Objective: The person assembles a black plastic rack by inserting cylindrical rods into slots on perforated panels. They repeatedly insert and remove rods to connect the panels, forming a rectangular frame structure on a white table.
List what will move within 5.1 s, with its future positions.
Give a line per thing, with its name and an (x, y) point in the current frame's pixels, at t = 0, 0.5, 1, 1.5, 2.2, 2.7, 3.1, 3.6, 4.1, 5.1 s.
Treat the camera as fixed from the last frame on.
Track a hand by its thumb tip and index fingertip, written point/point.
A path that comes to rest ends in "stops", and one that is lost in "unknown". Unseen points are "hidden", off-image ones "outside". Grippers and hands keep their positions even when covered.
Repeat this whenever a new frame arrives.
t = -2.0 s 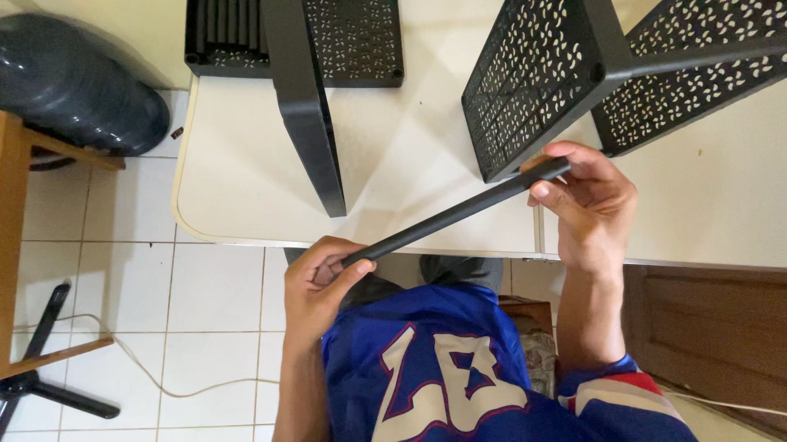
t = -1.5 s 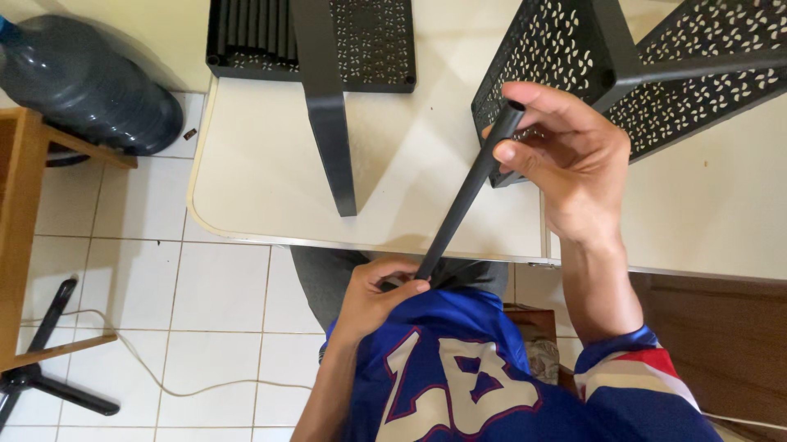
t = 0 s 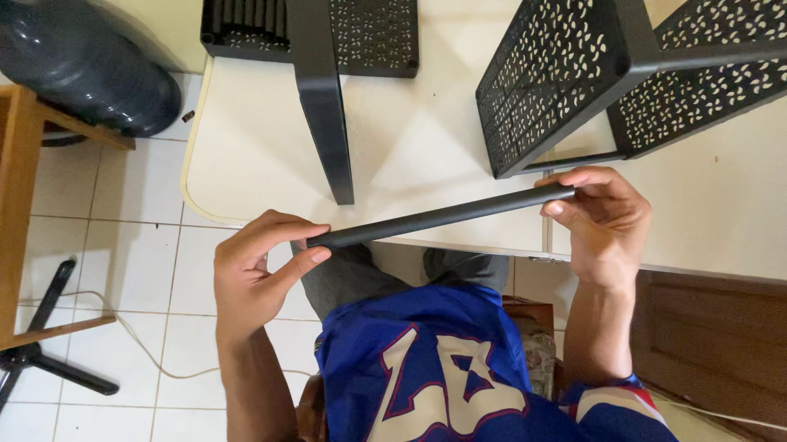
black cylindrical rod: (440, 217) (376, 219) (242, 224) (127, 93) (250, 0) (293, 8) (295, 6) outside outside outside
left hand: (329, 253)/(321, 227) (264, 233)/(256, 206) (274, 231)/(274, 211) (213, 160)/(206, 122) (290, 51)/(286, 32) (316, 45)/(304, 29) (317, 43)/(306, 29) (314, 31)/(303, 26) (303, 32)/(309, 27) (281, 114)/(279, 91)
right hand: (550, 202)/(566, 177) (496, 220)/(506, 198) (387, 246)/(389, 225) (244, 205)/(239, 167) (293, 58)/(303, 45) (327, 54)/(334, 42) (321, 31)/(327, 17) (303, 37)/(307, 20) (305, 43)/(306, 28) (311, 157)/(303, 124)

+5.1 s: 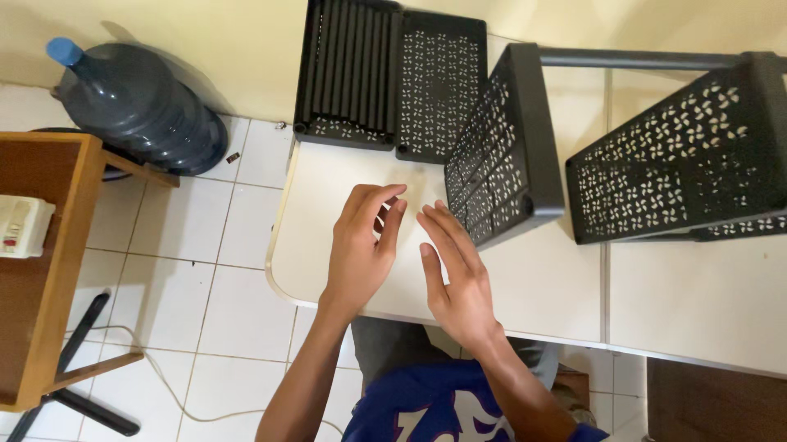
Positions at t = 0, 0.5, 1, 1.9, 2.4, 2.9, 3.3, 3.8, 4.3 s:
black perforated shelf panel: (494, 153) (494, 153) (494, 153) (466, 151) (441, 163) (409, 185) (400, 191) (413, 203) (411, 202)
black plastic rack frame: (682, 160) (682, 160) (682, 160) (688, 158) (684, 176) (649, 186) (638, 187) (629, 197) (618, 193)
left hand: (401, 205)/(403, 185) (514, 269)/(521, 252) (576, 233)/(589, 207) (467, 155)/(453, 110) (449, 208)/(442, 171) (410, 259)/(384, 241) (403, 284)/(367, 267) (408, 289)/(386, 286) (449, 293)/(453, 276)
right hand: (426, 246)/(421, 215) (559, 284)/(566, 255) (641, 243)/(673, 210) (683, 162)/(723, 137) (683, 187)/(700, 176) (618, 245)/(625, 239) (591, 272)/(610, 261) (571, 284)/(625, 279) (574, 290)/(601, 278)

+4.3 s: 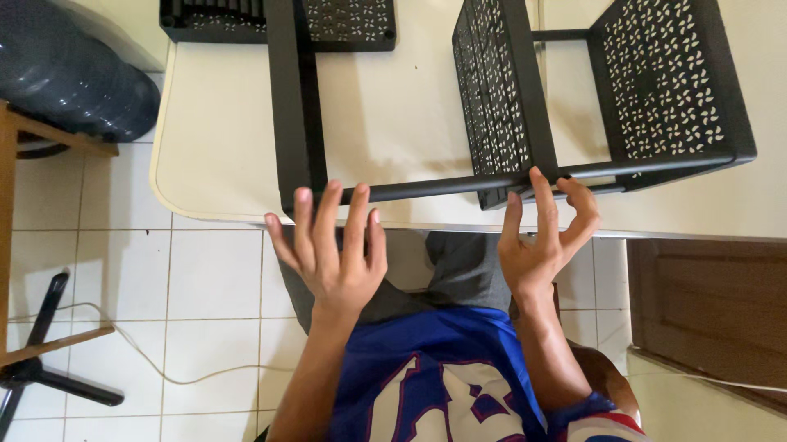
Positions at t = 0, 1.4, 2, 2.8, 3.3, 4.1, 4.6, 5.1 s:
black perforated shelf panel: (296, 104) (299, 121) stops
black plastic rack frame: (578, 98) (556, 100) (564, 95) (554, 94) (561, 94) (543, 93) (559, 97) (561, 96)
left hand: (367, 210)/(361, 187) (342, 230)/(322, 214) (345, 231)/(329, 217) stops
right hand: (516, 195)/(537, 172) (362, 196)/(396, 216) (387, 234)/(403, 219) (351, 203)/(377, 212) (369, 218)/(387, 212) (361, 217)/(357, 199) (367, 208)/(389, 217) (372, 236)/(404, 229)

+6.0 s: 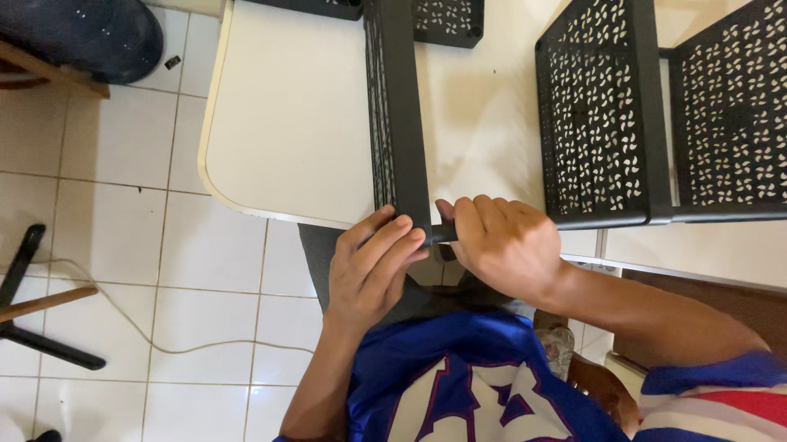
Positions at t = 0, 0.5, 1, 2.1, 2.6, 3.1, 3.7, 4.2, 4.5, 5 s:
black perforated shelf panel: (396, 113) (396, 113) (398, 111) (399, 114) (394, 112) (393, 114) (368, 102) (435, 66) (514, 74) (533, 182)
black plastic rack frame: (659, 120) (657, 118) (656, 118) (659, 115) (662, 114) (660, 115) (677, 110) (711, 117) stops
left hand: (423, 243)/(419, 231) (422, 243)/(420, 230) (425, 242)/(421, 229) (426, 242)/(424, 230) (419, 240)/(416, 227) (429, 244)/(410, 221) (364, 239)/(324, 229) (343, 246)/(271, 230) (419, 255)/(362, 228) (443, 246)/(439, 198)
right hand: (445, 212)/(478, 234) (451, 246)/(473, 233) (451, 251)/(474, 242) (452, 250)/(470, 233) (455, 252)/(474, 241) (445, 245)/(457, 225) (450, 249)/(448, 209) (519, 122)/(512, 70) (571, 142)/(595, 81) (581, 233)/(605, 187)

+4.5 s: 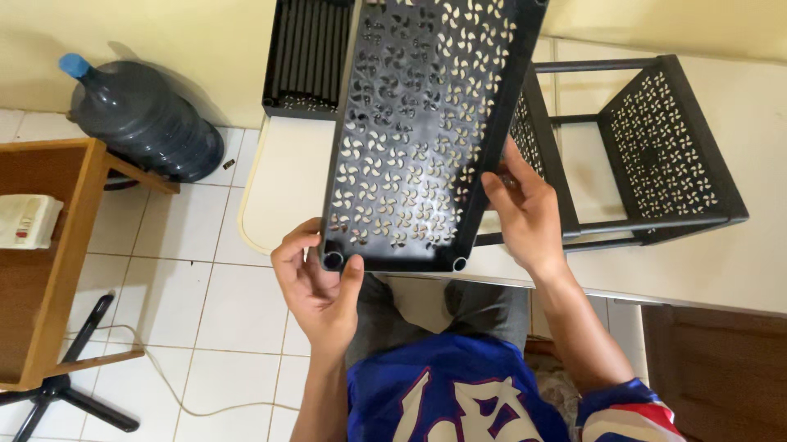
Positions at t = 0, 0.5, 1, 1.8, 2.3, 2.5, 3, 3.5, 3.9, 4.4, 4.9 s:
black perforated shelf panel: (421, 133) (460, 209) (454, 218) (525, 167) (512, 146) (510, 145) (459, 157) (464, 167) (468, 200) (464, 205) (464, 196)
left hand: (358, 255)/(313, 233) (387, 257)/(379, 219) (385, 267)/(380, 236) (542, 330)/(522, 243) (525, 293)/(534, 244) (516, 290)/(521, 246) (424, 281)/(425, 231) (397, 256)/(392, 213) (405, 256)/(391, 211) (401, 257)/(389, 218) (390, 249)/(382, 211)
right hand: (486, 179)/(499, 135) (517, 253)/(531, 215) (516, 261)/(526, 220) (575, 262)/(603, 198) (531, 253)/(547, 201) (503, 245)/(519, 197) (466, 228)/(507, 139) (475, 242)/(550, 166) (481, 265)/(551, 206) (479, 267)/(546, 209) (507, 264)/(544, 206)

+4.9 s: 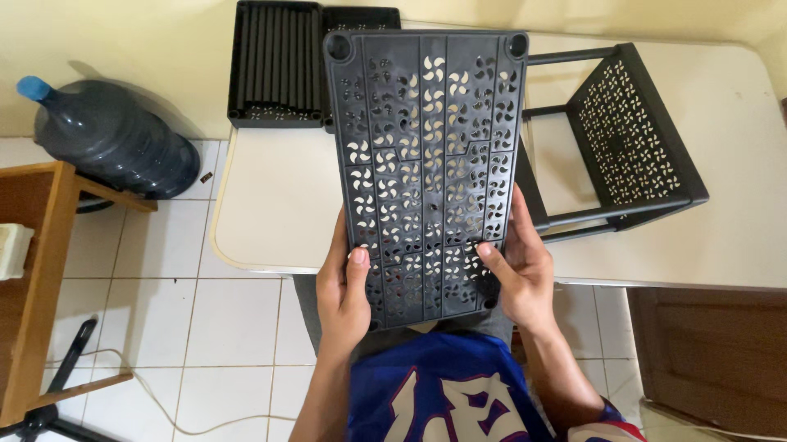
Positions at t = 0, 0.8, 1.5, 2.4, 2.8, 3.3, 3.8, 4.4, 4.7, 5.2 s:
black perforated shelf panel: (429, 184) (432, 114) (371, 107) (349, 53) (353, 51) (354, 49) (365, 63) (362, 70) (364, 71) (368, 75)
left hand: (359, 245)/(349, 208) (463, 249)/(441, 175) (385, 212)/(354, 141) (321, 122)/(310, 84) (309, 116)/(304, 88) (338, 117)/(320, 84) (336, 138)/(326, 119) (334, 140)/(325, 126) (334, 143)/(324, 123) (330, 149)/(324, 125)
right hand: (478, 249)/(510, 187) (469, 204)/(510, 124) (385, 194)/(361, 142) (396, 154)/(380, 141) (384, 140)/(369, 125) (391, 141)/(385, 132) (396, 153)/(389, 144) (398, 159)/(387, 150) (395, 159)/(385, 151) (408, 155)/(402, 148)

